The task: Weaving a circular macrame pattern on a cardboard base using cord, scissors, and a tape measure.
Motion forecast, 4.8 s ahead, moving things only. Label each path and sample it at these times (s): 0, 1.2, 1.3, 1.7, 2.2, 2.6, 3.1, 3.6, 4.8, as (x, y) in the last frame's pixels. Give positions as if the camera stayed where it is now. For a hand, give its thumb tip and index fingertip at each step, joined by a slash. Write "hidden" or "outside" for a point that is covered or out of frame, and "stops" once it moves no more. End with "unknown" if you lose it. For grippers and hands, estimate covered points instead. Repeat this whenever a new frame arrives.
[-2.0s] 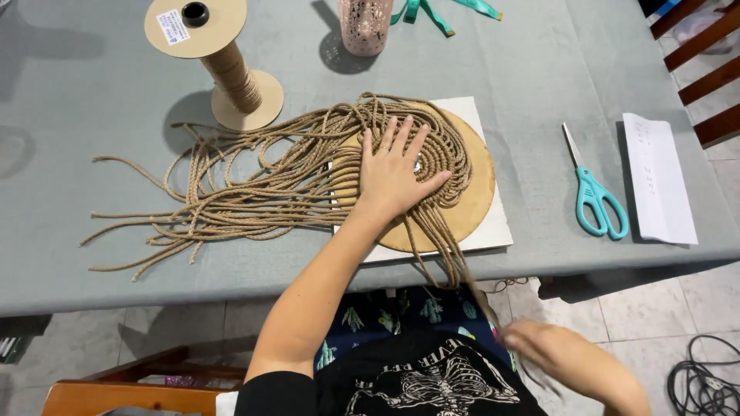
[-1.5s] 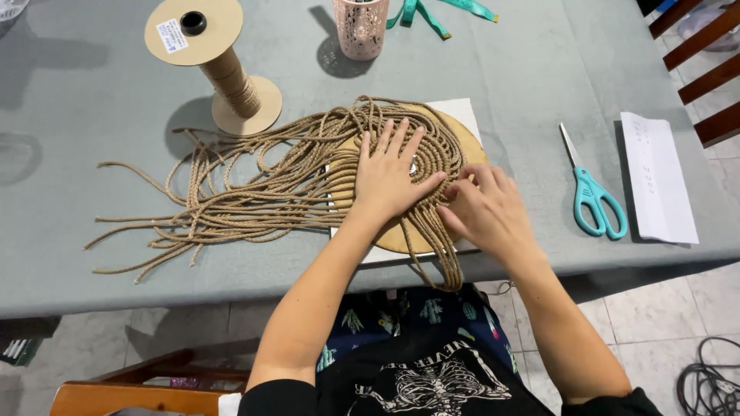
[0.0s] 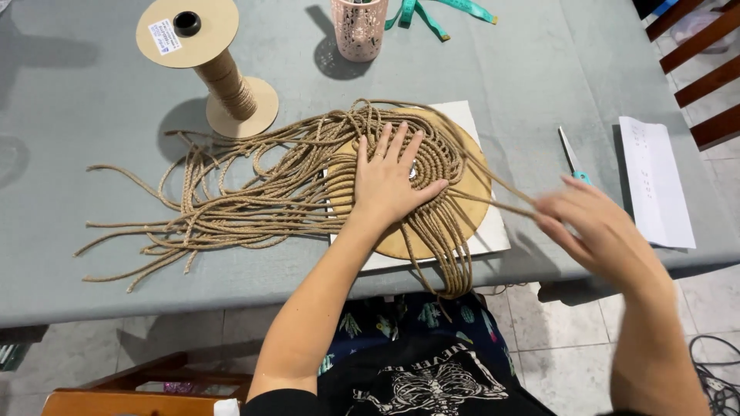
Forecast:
cardboard spool of tan cord: (217, 74) (217, 74) (217, 74) (217, 74) (217, 74) (217, 74) (217, 74) (217, 74) (251, 79)
circular macrame piece with loose cords: (410, 173) (410, 172) (411, 171) (411, 172) (405, 177) (402, 174) (404, 175) (402, 174) (392, 169)
left hand: (448, 180)/(420, 130) (447, 181)/(420, 132) (447, 182)/(421, 132) (452, 186)/(421, 131) (387, 241)/(343, 182) (393, 252)/(339, 190) (406, 237)/(369, 172) (412, 220)/(389, 159) (262, 70)/(232, 26)
right hand: (537, 225)/(528, 217) (458, 192)/(472, 184) (458, 196)/(476, 188) (566, 260)/(586, 269) (501, 246)/(489, 200) (406, 217)/(379, 147) (396, 208)/(385, 134) (425, 182)/(399, 130) (315, 55)/(308, 49)

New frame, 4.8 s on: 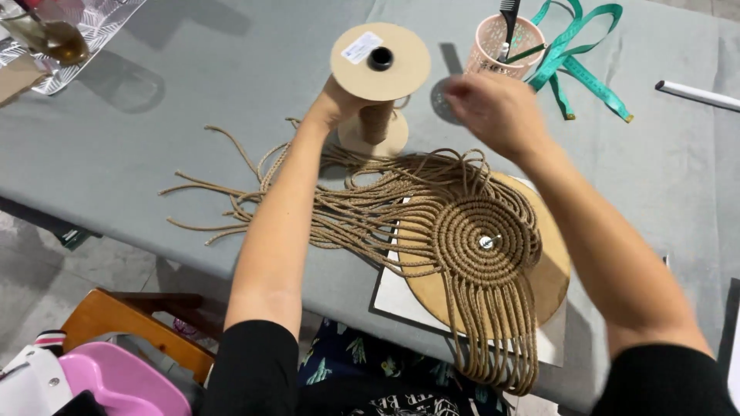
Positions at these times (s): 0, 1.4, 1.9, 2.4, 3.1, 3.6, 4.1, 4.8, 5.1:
cardboard spool of tan cord: (377, 97) (391, 93) (419, 61) (377, 71) (386, 81) (376, 82) (381, 75) (382, 73) (396, 76)
length of tan cord: hidden (532, 111) (546, 145) (560, 179) (446, 101) (591, 131) (594, 155) (451, 89) (528, 105)
left hand: (391, 92)/(381, 46) (383, 92)/(387, 49) (407, 86)/(409, 40) (390, 64)/(382, 29) (413, 92)/(387, 40) (385, 80)/(382, 35) (407, 72)/(392, 29) (406, 81)/(377, 33) (401, 81)/(390, 39)
right hand: (447, 99)/(443, 91) (604, 139)/(593, 148) unknown

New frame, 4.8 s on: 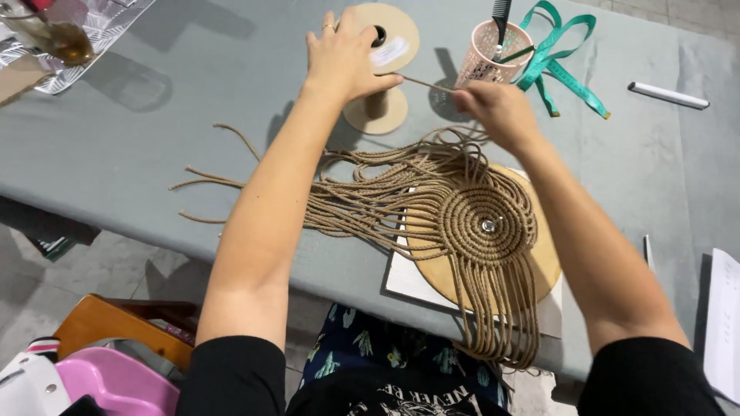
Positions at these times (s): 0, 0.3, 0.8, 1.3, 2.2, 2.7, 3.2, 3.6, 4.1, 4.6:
cardboard spool of tan cord: (377, 73) (391, 76) (386, 84) (365, 81) stops
length of tan cord: (443, 89) (515, 104) (566, 121) (617, 138) (570, 73) (567, 77) (580, 101) (550, 77) (541, 131) (524, 156)
left hand: (399, 81)/(371, 36) (395, 82)/(383, 41) (390, 87)/(379, 40) (382, 74)/(370, 30) (437, 46)/(419, 75) (407, 59)/(387, 76) (540, 75)/(497, 76) (441, 75)/(422, 90) (519, 130)/(515, 145) (553, 165)/(528, 179)
right hand: (459, 94)/(459, 104) (566, 118)/(563, 132) unknown

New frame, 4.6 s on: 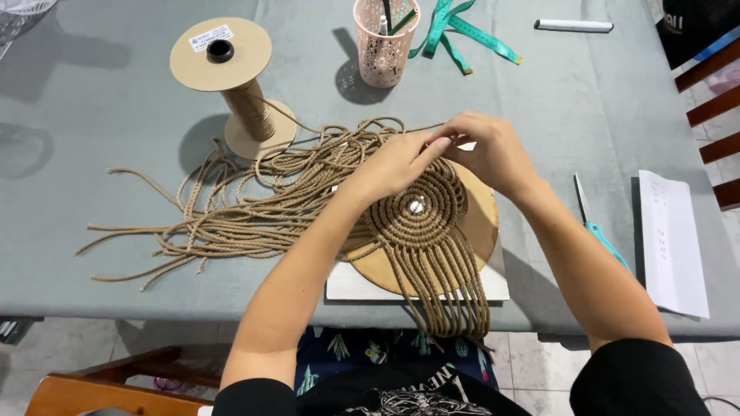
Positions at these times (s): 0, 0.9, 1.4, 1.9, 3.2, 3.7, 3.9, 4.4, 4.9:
green tape measure: (453, 25) (453, 25) (491, 49) (459, 67) (450, 94) (427, 126) (413, 147) (416, 163) (403, 162)
length of tan cord: (430, 129) (396, 113) (391, 112) (394, 119) (469, 136) (387, 121) (418, 126) (407, 145) (404, 156)
left hand: (452, 135)/(442, 151) (398, 122)/(411, 122) (395, 116)/(406, 107) (400, 120)/(403, 103) (236, 103)/(245, 96) (63, 170)/(75, 169) (68, 190)/(82, 191) (397, 145)/(410, 155) (361, 154)/(359, 182)
right hand: (438, 146)/(435, 139) (504, 65)/(517, 61) (652, 21)/(654, 16) (408, 115)/(412, 112) (507, 79)/(517, 110) (500, 114)/(509, 135) (477, 134)/(481, 152) (410, 158)/(413, 172) (437, 150)/(439, 170)

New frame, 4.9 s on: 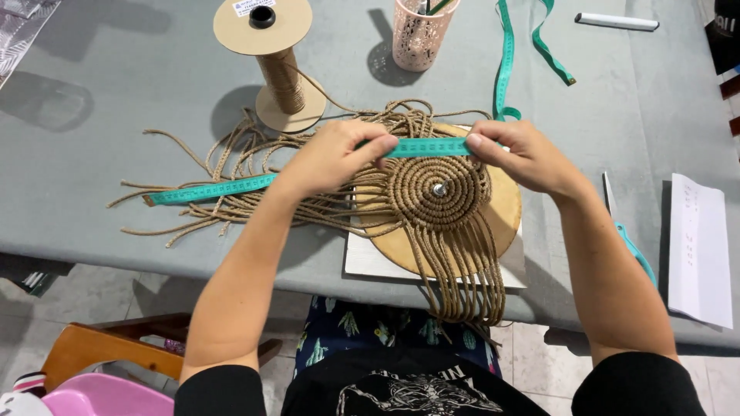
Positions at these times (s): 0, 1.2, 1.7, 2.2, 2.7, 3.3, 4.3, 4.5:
green tape measure: (437, 147) (402, 165) (456, 172) (448, 162) (427, 163) (452, 183) (579, 151) (593, 148)
length of tan cord: (437, 141) (401, 171) (454, 164) (441, 169) (416, 171) (473, 159) (373, 121) (390, 129)
left hand: (396, 135)/(390, 163) (262, 156)/(261, 153) (458, 159)/(450, 176) (415, 149)/(409, 170) (359, 153)/(347, 173) (472, 154)/(469, 183) (372, 124)/(373, 128) (388, 133)/(388, 138)
right hand: (471, 139)/(470, 160) (486, 161)/(487, 177) (468, 163)/(466, 176) (498, 153)/(497, 177) (506, 160)/(500, 176) (486, 170)/(492, 177) unknown

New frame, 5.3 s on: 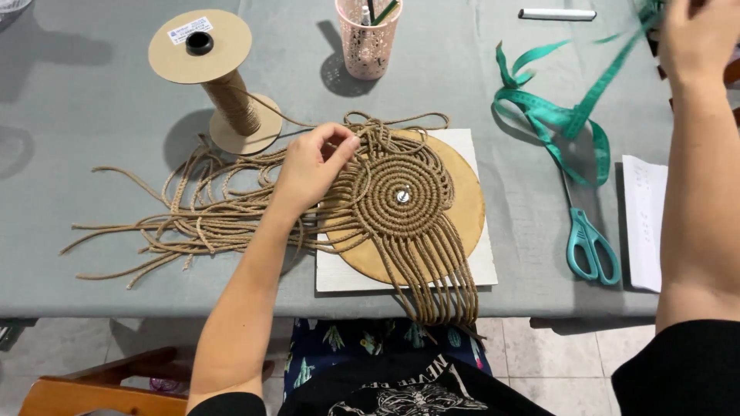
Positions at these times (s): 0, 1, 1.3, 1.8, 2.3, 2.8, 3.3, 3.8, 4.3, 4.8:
green tape measure: (563, 116) (539, 129) stops
teal-handled scissors: (583, 228) (601, 263) (507, 262) (457, 223) (456, 218) (488, 201) (525, 227) stops
length of tan cord: (357, 143) (417, 155) (434, 158) (438, 168) (435, 175) (424, 153) (424, 145) (422, 114) (492, 42) (455, 128)
left hand: (357, 142)/(357, 147) (419, 159)/(420, 157) (435, 161)/(432, 157) (442, 168)/(443, 144) (433, 175)/(443, 169) (424, 162)/(431, 155) (420, 153)/(432, 153) (411, 123)/(425, 128) (302, 94)/(317, 108) (262, 80)/(274, 104)
right hand: outside/(678, 16) (605, 287)/(616, 244) (502, 271)/(495, 276) (455, 222)/(436, 233) (454, 222)/(443, 236) (470, 216)/(475, 214) (489, 180)/(489, 142) (435, 102)/(438, 94) (704, 47)/(685, 53) unknown

